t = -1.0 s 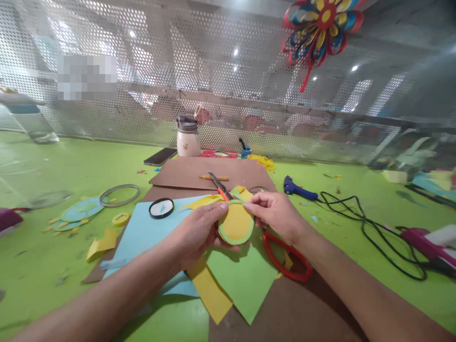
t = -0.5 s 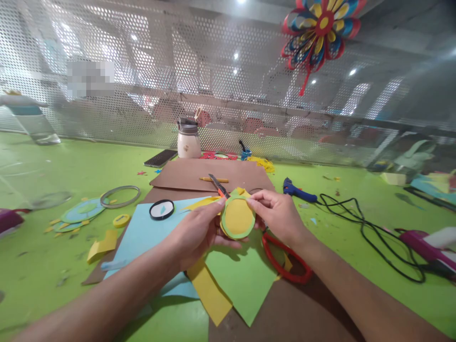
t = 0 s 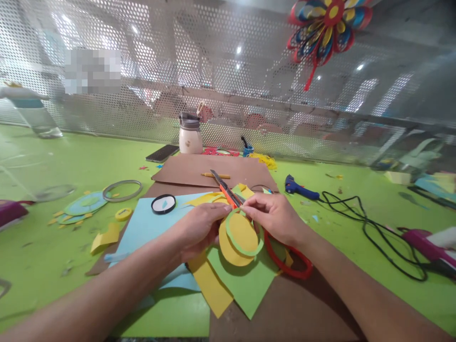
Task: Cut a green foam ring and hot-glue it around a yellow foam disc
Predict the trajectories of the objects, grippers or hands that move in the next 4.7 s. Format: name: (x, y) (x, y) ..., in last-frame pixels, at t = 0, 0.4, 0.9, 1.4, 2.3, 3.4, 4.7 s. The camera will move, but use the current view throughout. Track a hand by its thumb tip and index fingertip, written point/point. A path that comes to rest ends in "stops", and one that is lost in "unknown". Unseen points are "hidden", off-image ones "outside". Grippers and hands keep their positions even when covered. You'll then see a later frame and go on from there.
yellow foam disc: (239, 228) (239, 240) (229, 215) (218, 205) (233, 200) (231, 203) (235, 210)
green foam ring: (244, 232) (258, 202) (236, 199) (239, 196) (233, 200) (232, 202) (236, 210)
right hand: (243, 211)/(242, 215) (264, 186)/(263, 189) (250, 196)/(254, 198) (249, 198)/(254, 202) (246, 199)/(253, 206) (244, 200)/(254, 201) (245, 199)/(244, 207)

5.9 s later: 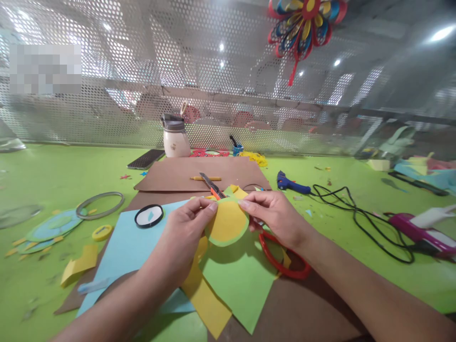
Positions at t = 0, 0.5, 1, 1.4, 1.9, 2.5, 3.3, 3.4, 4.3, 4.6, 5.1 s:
yellow foam disc: (227, 221) (228, 226) (227, 229) (228, 228) (229, 226) (229, 225) (230, 224) (229, 222) (218, 266) (223, 224) (228, 230)
green foam ring: (227, 222) (228, 227) (227, 230) (228, 229) (229, 227) (229, 225) (230, 224) (229, 222) (217, 269) (223, 225) (228, 230)
left hand: (220, 202)/(224, 208) (222, 205)/(225, 214) (225, 209)/(227, 217) (221, 207)/(228, 217) (223, 208)/(224, 218) (225, 210)/(223, 215) (222, 208)/(220, 219) (221, 208)/(221, 218) (203, 226)/(207, 241) (213, 206)/(214, 214) (225, 212)/(223, 223)
right hand: (239, 205)/(238, 215) (240, 207)/(240, 217) (239, 208)/(240, 221) (238, 209)/(239, 221) (239, 206)/(240, 218) (239, 204)/(240, 217) (241, 202)/(243, 216) (247, 191)/(247, 214) (248, 186)/(246, 187) (266, 186)/(264, 183) (291, 184)/(291, 179)

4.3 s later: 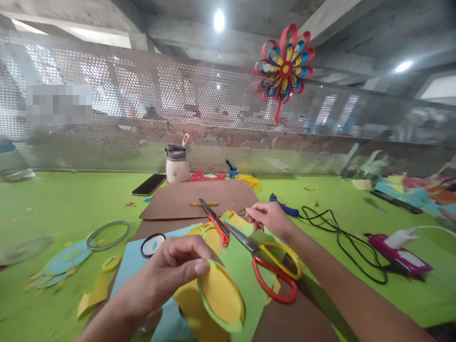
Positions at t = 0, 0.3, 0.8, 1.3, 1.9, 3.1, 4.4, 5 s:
yellow foam disc: (222, 294) (224, 256) (228, 260) (222, 254) (224, 249) (221, 237) stops
green foam ring: (221, 296) (224, 257) (228, 261) (222, 254) (224, 247) (222, 235) stops
blue hot glue gun: (282, 206) (282, 206) (281, 205) (289, 189) (288, 229) (283, 242) (278, 248) (277, 251)
left hand: (211, 263)/(213, 274) (216, 241)/(217, 247) (225, 243)/(223, 253) (217, 239)/(216, 246) (212, 240)/(216, 243) (209, 239)/(218, 234) (213, 238)/(218, 239) (211, 239)/(218, 239)
right hand: (245, 216)/(243, 215) (261, 213)/(259, 210) (284, 208)/(284, 203) (285, 195)/(283, 192) (288, 248)/(285, 254) (279, 256)/(271, 232) (277, 259)/(264, 235) (278, 256)/(264, 238)

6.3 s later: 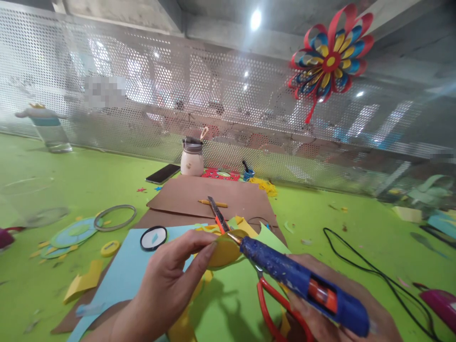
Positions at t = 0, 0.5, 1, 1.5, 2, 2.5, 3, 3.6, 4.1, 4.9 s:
blue hot glue gun: (301, 282) (298, 285) (304, 278) (295, 282) (296, 272) (295, 268) (293, 270) (294, 269) (299, 261) (293, 221)
left hand: (210, 248)/(219, 248) (211, 250)/(221, 249) (211, 249)/(218, 250) (212, 247)/(220, 250) (211, 247)/(218, 249) (211, 246)/(217, 248) (212, 247)/(220, 245) (211, 246)/(218, 247) (211, 242)/(213, 242) (213, 233)/(213, 241)
right hand: (302, 294)/(285, 265) (297, 303)/(282, 268) (302, 296)/(287, 265) (300, 299)/(287, 268) (301, 294)/(291, 265) (299, 286)/(290, 261) (298, 296)/(290, 267) (299, 293)/(291, 265) (304, 284)/(299, 264) (293, 226)/(293, 218)

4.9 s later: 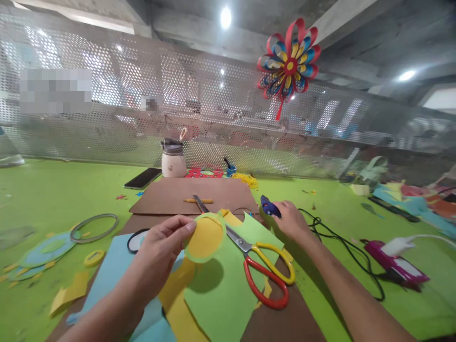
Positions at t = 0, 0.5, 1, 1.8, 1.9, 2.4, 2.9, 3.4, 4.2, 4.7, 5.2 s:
yellow foam disc: (205, 237) (205, 243) (214, 251) (217, 258) (217, 258) (217, 257) (221, 262) (218, 260) (214, 251) (211, 250) (217, 250)
green foam ring: (205, 237) (205, 244) (214, 251) (217, 258) (217, 258) (217, 257) (221, 263) (218, 260) (214, 252) (211, 250) (217, 250)
blue hot glue gun: (271, 208) (269, 219) (272, 223) stops
left hand: (198, 224)/(199, 231) (198, 228)/(201, 235) (208, 237)/(209, 245) (213, 241)/(212, 249) (213, 241)/(212, 249) (211, 239)/(211, 247) (218, 246)/(215, 256) (213, 241)/(212, 249) (206, 234)/(209, 242) (205, 233)/(206, 241) (207, 236)/(209, 243)
right hand: (272, 212)/(271, 205) (268, 210)/(267, 204) (228, 236)/(223, 233) (228, 233)/(227, 239) (228, 233)/(227, 238) (236, 225)/(228, 231) (224, 236)/(223, 227) (244, 216)/(239, 218) (271, 203)/(267, 202) (268, 203)/(266, 220) (229, 242)/(231, 218)

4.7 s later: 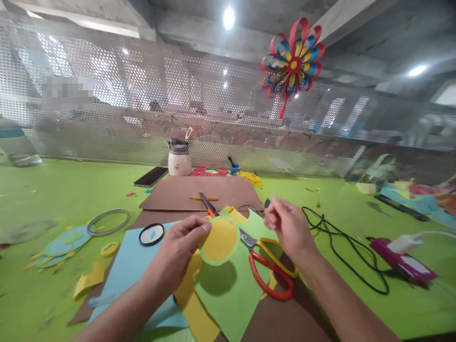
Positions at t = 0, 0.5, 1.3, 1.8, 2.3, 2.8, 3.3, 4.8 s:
yellow foam disc: (219, 240) (224, 240) (226, 262) (222, 258) (224, 259) (224, 259) (223, 259) (221, 261)
green foam ring: (219, 240) (224, 240) (226, 262) (222, 258) (224, 259) (224, 259) (223, 259) (221, 261)
left hand: (213, 225)/(213, 232) (215, 228)/(217, 234) (224, 237)/(221, 245) (216, 231)/(220, 243) (224, 235)/(220, 245) (219, 227)/(224, 240) (220, 226)/(223, 242) unknown
right hand: (273, 197)/(270, 214) (235, 234)/(237, 212) (236, 248)/(228, 223) (235, 246)/(227, 224) (237, 250)/(226, 224) stops

